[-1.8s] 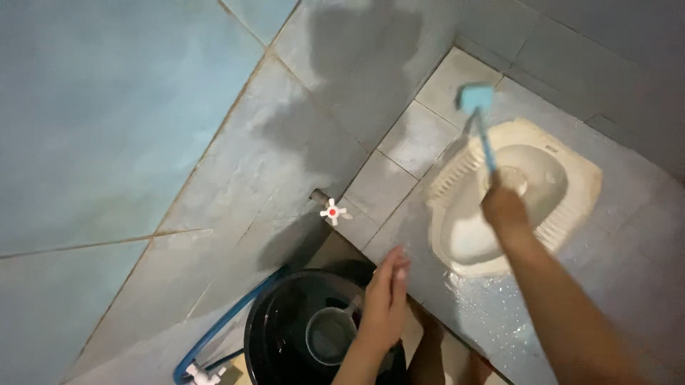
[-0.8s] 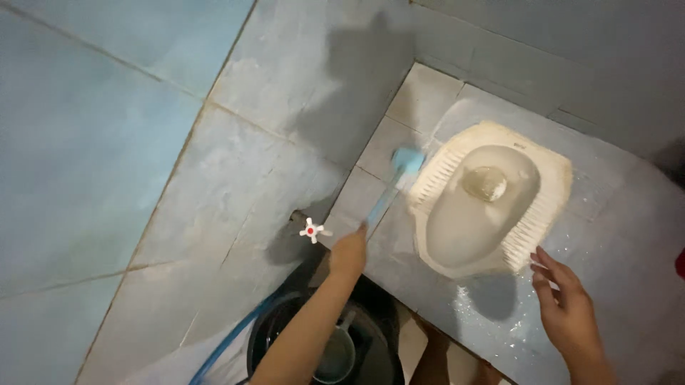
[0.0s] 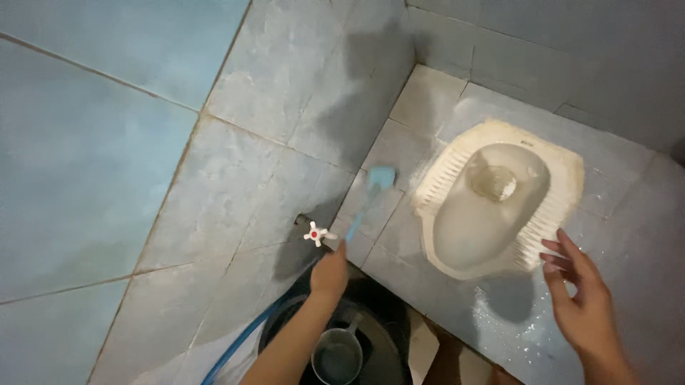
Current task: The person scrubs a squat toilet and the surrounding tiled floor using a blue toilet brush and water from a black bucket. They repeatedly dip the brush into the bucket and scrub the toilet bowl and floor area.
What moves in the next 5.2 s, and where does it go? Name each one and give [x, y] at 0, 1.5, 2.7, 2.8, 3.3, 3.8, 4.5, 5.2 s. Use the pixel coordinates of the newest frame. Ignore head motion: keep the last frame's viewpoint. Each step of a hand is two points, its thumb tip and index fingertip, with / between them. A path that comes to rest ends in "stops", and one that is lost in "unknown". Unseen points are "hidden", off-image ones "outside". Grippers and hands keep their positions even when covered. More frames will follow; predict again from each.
blue toilet brush: [366, 206] [450, 130] [494, 178] [507, 179] [536, 203] [521, 190] [517, 241] [522, 223]
left hand: [338, 264]/[342, 241] [425, 182]/[428, 156] [461, 229]/[463, 206] [463, 232]/[470, 208] [482, 259]/[493, 228] [470, 241]/[480, 214] [469, 298]/[478, 267] [497, 272]/[490, 246]
right hand: [550, 265]/[558, 231] [597, 315]/[614, 275] [608, 347]/[621, 309] [602, 342]/[614, 303] [626, 362]/[641, 324] outside/[670, 347] outside outside/[582, 381]

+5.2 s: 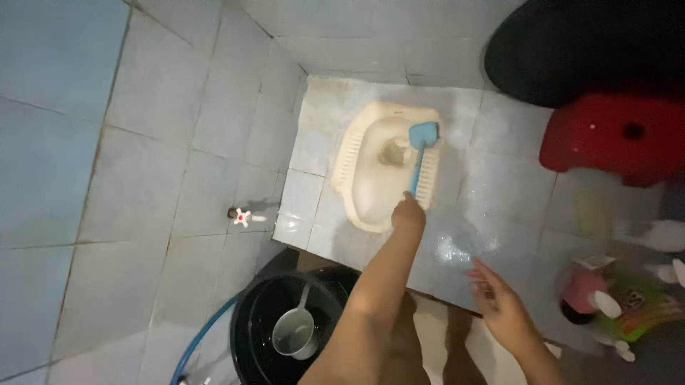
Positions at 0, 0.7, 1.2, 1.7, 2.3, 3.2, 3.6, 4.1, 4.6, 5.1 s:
blue toilet brush: [418, 164] [449, 222] [413, 211] [392, 194] [375, 230] [369, 230] [389, 237] [379, 238] [392, 211] [383, 220]
left hand: [413, 210]/[404, 192] [402, 308]/[403, 290] [354, 308]/[357, 290] [332, 307]/[332, 288] [367, 297]/[375, 295] [355, 277]/[354, 267] [369, 271]/[373, 272] [367, 288]/[362, 275] [377, 253]/[375, 239] [368, 267]/[365, 252]
right hand: [475, 288]/[473, 262] [459, 281]/[468, 273] [440, 258]/[443, 238] [415, 237]/[413, 213] [386, 280]/[394, 259] [428, 299]/[423, 284] [434, 299]/[429, 288] [458, 303]/[452, 289] [488, 309]/[480, 298] [392, 289]/[388, 286]

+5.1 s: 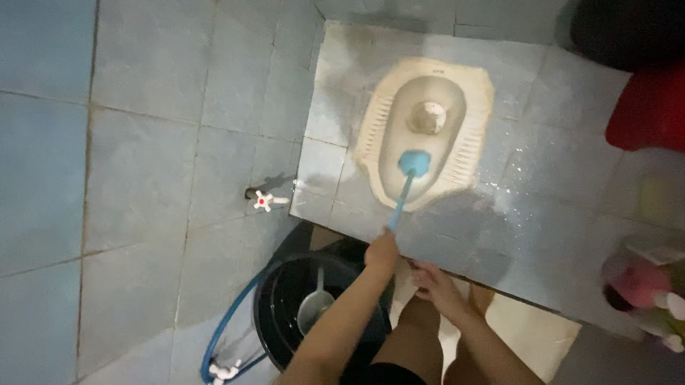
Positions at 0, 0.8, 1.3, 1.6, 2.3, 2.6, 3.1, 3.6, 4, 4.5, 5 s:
blue toilet brush: [406, 191] [411, 189] [402, 153] [404, 141] [404, 116] [415, 181] [423, 145] [435, 126] [428, 165] [428, 149] [403, 137]
left hand: [389, 243]/[385, 226] [337, 202]/[340, 192] [332, 151]/[331, 130] [327, 151]/[332, 133] [328, 158]/[331, 139] [330, 166]/[338, 150] [337, 175]/[345, 159] [349, 186]/[354, 171] [362, 201]/[362, 180] [376, 204]/[383, 194] [416, 172]/[417, 190]
right hand: [421, 270]/[414, 265] [432, 226]/[437, 226] [418, 197]/[427, 193] [412, 190]/[424, 173] [409, 151]/[414, 155] [448, 242]/[442, 211] [443, 201]/[443, 172] [458, 174]/[458, 145] [470, 216]/[456, 188] [444, 180]/[446, 174] [403, 184]/[398, 189]

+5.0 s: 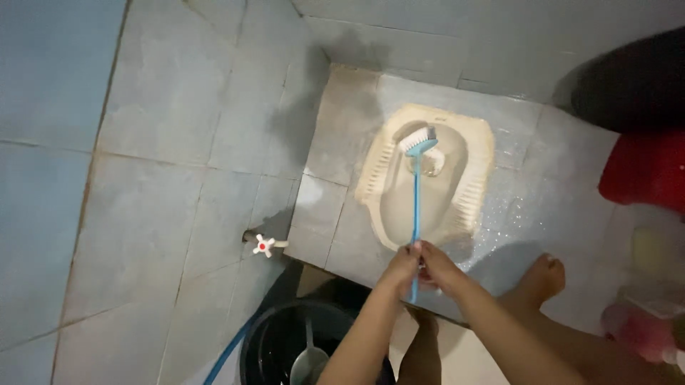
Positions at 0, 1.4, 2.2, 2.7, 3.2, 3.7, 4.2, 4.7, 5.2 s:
blue toilet brush: [416, 192] [429, 164] [418, 163] [395, 165] [407, 172] [412, 183] [411, 181] [420, 171] [418, 169]
left hand: [435, 238]/[432, 252] [400, 197]/[400, 196] [392, 193]/[389, 198] [380, 197]/[387, 203] [394, 211]/[401, 218] [406, 219]/[409, 229] [407, 218]/[413, 222] [408, 211]/[411, 219] [399, 211]/[399, 223]
right hand: [414, 239]/[407, 242] [576, 199]/[609, 176] [577, 193]/[613, 169] [579, 192]/[618, 171] [580, 198]/[621, 176] [573, 201]/[608, 178] [587, 198]/[623, 177] [579, 199]/[617, 177] [574, 201]/[605, 177]

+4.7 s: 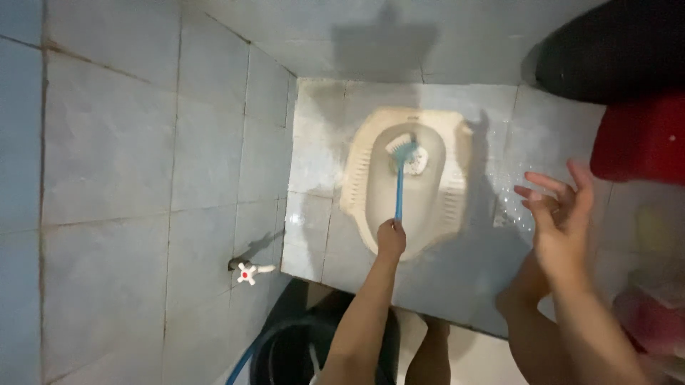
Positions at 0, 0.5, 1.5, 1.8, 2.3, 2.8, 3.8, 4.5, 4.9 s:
blue toilet brush: [400, 180] [396, 178] [397, 175] [396, 169] [399, 171] [387, 223] [401, 220] [398, 200] [396, 184]
left hand: [394, 221]/[400, 228] [384, 223]/[387, 234] [379, 214]/[374, 215] [353, 201]/[351, 195] [357, 187]/[359, 192] [351, 275]/[351, 259] [373, 269]/[373, 253] [384, 257]/[381, 229] [380, 204]/[379, 197]
right hand: [536, 196]/[570, 168] [528, 200]/[558, 170] [529, 199]/[559, 166] [530, 199]/[560, 163] [518, 202]/[549, 168] [513, 201]/[543, 168] [524, 214]/[547, 185] [503, 219]/[526, 190] [507, 228]/[532, 199]

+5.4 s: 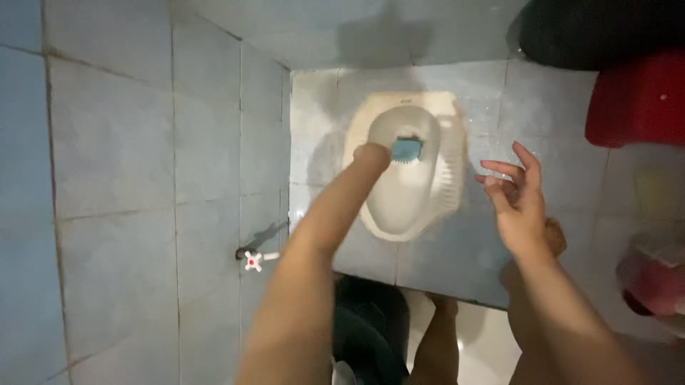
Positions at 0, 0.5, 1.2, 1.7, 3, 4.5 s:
blue toilet brush: [397, 153] [390, 183] [412, 203] [412, 240] [424, 204] [451, 217]
grey plastic water dipper: [342, 373] [342, 373] [342, 373] [342, 373] [371, 377] [377, 224]
left hand: [386, 171]/[384, 168] [384, 205]/[383, 206] [398, 308]/[405, 300] [398, 364]/[397, 355] [366, 361]/[366, 362] [396, 233]/[399, 241]
right hand: [492, 184]/[521, 149] [452, 218]/[453, 218] [435, 261]/[439, 232] [455, 298]/[452, 271] [471, 242]/[472, 229] [487, 262]/[490, 251]

